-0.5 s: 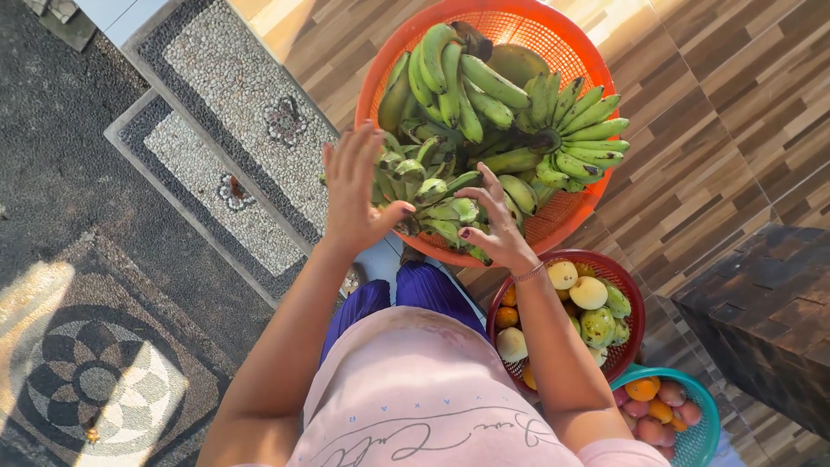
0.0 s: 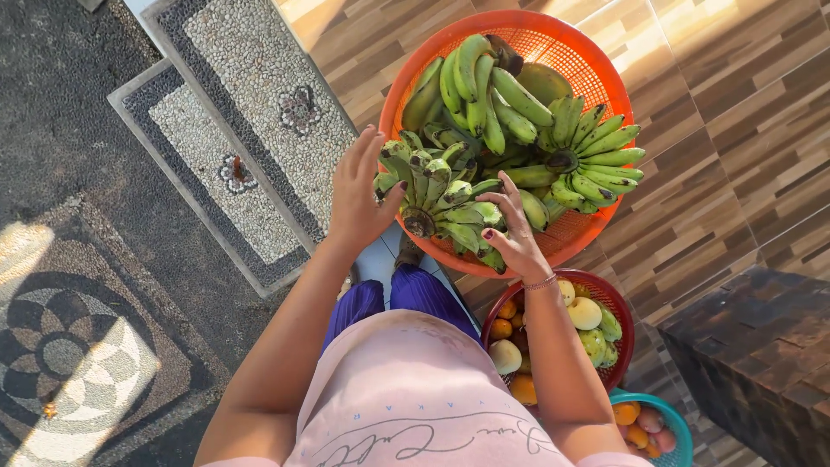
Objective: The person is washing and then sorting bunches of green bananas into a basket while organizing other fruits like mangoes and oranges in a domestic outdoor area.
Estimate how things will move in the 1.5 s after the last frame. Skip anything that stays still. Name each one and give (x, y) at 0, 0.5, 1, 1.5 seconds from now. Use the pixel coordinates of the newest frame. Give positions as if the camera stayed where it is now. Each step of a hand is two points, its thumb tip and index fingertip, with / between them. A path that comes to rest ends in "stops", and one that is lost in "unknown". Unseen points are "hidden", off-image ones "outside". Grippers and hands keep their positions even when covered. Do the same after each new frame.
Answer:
bunch of small green bananas: (438, 200) (433, 199) (432, 192) (427, 176)
left hand: (397, 189)/(379, 136) (386, 178)/(394, 141) (380, 178)/(373, 131) (398, 189)/(364, 134)
right hand: (485, 230)/(478, 201) (481, 224)/(474, 196) (477, 223)/(473, 192) (493, 185)/(479, 164)

